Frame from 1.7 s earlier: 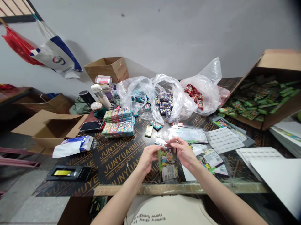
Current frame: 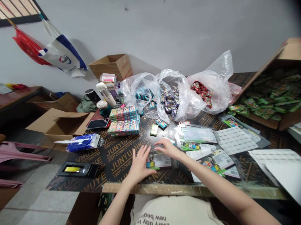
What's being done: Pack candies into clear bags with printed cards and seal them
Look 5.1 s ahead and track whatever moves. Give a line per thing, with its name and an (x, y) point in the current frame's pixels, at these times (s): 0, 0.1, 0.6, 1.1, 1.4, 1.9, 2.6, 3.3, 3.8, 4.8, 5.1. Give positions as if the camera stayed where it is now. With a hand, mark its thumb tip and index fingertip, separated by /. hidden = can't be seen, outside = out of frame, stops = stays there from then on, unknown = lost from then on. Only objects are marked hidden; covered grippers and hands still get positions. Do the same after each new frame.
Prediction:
clear bag with printed card: (158, 161) (162, 159) (153, 159) (143, 162) (136, 156) (137, 157) (133, 161) (141, 157) (148, 153) (154, 154) (154, 155)
blue candy pack: (159, 146) (160, 145) (163, 141) (163, 141) (163, 141) (163, 141) (159, 147) (165, 147) (163, 150) hidden hidden
green candy pack: (154, 129) (154, 129) (156, 127) (155, 138) (156, 138) (171, 130) (173, 126) stops
left hand: (154, 170)/(150, 148) (158, 175)/(155, 150) (149, 171)/(150, 152) (143, 175)/(143, 151) (143, 163)/(140, 143) (146, 164)/(144, 142) (155, 146)/(156, 147) (151, 166)/(148, 144) (153, 163)/(150, 140) (161, 165)/(160, 144) (154, 133)/(155, 131)
right hand: (155, 148)/(154, 146) (154, 141)/(154, 135) (156, 125)/(154, 125) (157, 147)/(153, 131) (156, 146)/(155, 128) (170, 137)/(170, 123) (164, 143)/(164, 152) (168, 155)/(166, 140) (166, 158)/(167, 137) (167, 108)/(167, 108) (156, 137)/(156, 134)

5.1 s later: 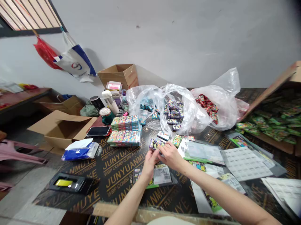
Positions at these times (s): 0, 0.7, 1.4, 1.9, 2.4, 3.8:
purple candy pack: (159, 143) (177, 172) hidden hidden hidden hidden
red candy pack: hidden hidden hidden hidden (206, 132) (180, 178)
red candy pack: hidden hidden hidden hidden (205, 125) (176, 154)
left hand: (156, 151)/(157, 147) (160, 191)/(160, 163) (156, 183)/(159, 163) unknown
right hand: (158, 154)/(158, 151) (180, 183)/(176, 162) (204, 133)/(203, 126) (203, 110)/(213, 107) (208, 121)/(209, 114) (181, 186)/(184, 162)

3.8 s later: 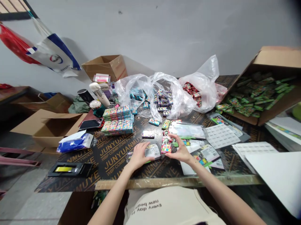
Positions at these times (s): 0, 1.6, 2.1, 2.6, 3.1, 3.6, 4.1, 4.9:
clear bag with printed card: (146, 153) hidden hidden (151, 155) (139, 161) stops
green candy pack: hidden hidden (223, 104) (200, 125) (176, 141) (165, 147) (162, 156) (160, 156)
right hand: (167, 153)/(169, 136) (226, 102)/(235, 105) (226, 100)/(233, 100) (200, 123)/(202, 116) (182, 133)/(189, 124) (166, 156)/(166, 145) (164, 168)/(159, 146) (162, 148)/(160, 146)

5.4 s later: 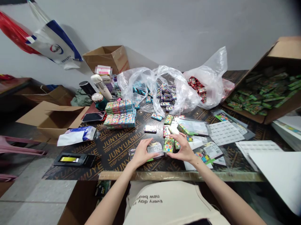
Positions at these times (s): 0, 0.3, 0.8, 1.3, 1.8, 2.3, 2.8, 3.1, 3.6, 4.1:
clear bag with printed card: (148, 151) (149, 151) (160, 147) (165, 153) stops
green candy pack: (168, 146) (168, 149) (162, 132) hidden hidden hidden hidden hidden hidden hidden
clear bag with printed card: (208, 153) (208, 153) (208, 153) (208, 153) (208, 153) (208, 153) (204, 156) (208, 157) (210, 157) (214, 158)
left hand: (159, 155)/(155, 140) (153, 162)/(152, 139) (158, 141)/(156, 134) (157, 135)/(160, 138) (163, 137)/(162, 136) (163, 140)/(163, 142) (163, 138)/(167, 140) (163, 139)/(168, 140) (162, 139)/(167, 139) (163, 140)/(164, 142)
right hand: (169, 153)/(168, 136) (170, 157)/(168, 139) (171, 129)/(171, 122) (173, 132)/(173, 126) (172, 136)/(169, 134) (173, 139)/(168, 138) (195, 142)/(193, 140) (190, 143)/(191, 143) (190, 143)/(189, 146) (177, 130)/(178, 133)

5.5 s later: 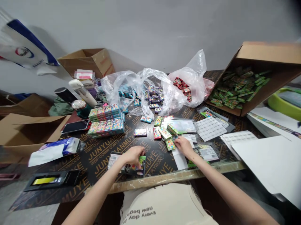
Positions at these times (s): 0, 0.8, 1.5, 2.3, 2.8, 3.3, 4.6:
clear bag with printed card: (128, 164) (147, 160) (146, 161) (104, 129) stops
black smartphone: (75, 127) (75, 127) (75, 127) (75, 127) (68, 126) (60, 125) (143, 126)
left hand: (142, 168)/(143, 157) (145, 145)/(146, 145) (145, 145)/(141, 146) (111, 133)/(112, 123) unknown
right hand: (177, 142)/(175, 145) (167, 131)/(167, 134) (144, 142)/(142, 133) (132, 153)/(130, 152) (131, 154)/(130, 155) (131, 150)/(129, 151) (149, 131)/(148, 126)

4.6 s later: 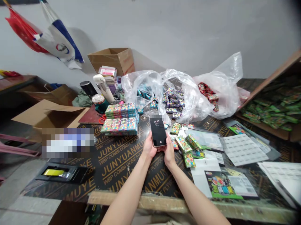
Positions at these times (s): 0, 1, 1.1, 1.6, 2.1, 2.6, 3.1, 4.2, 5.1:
black smartphone: (158, 131) (159, 131) (159, 132) (159, 132) (164, 135) (172, 141) (166, 134) stops
left hand: (152, 131)/(160, 130) (154, 132)/(159, 130) (153, 131)/(159, 130) (153, 131)/(159, 130) (159, 133)/(163, 131) (167, 138)/(170, 137) (160, 136)/(166, 131) (169, 147)/(166, 131) (169, 147)/(167, 132)
right hand: (168, 139)/(165, 132) (162, 140)/(166, 133) (163, 140)/(167, 132) (170, 139)/(166, 133) (172, 135)/(170, 130) (183, 131)/(178, 131) (178, 134)/(169, 128) (181, 136)/(172, 129) (180, 137)/(173, 128)

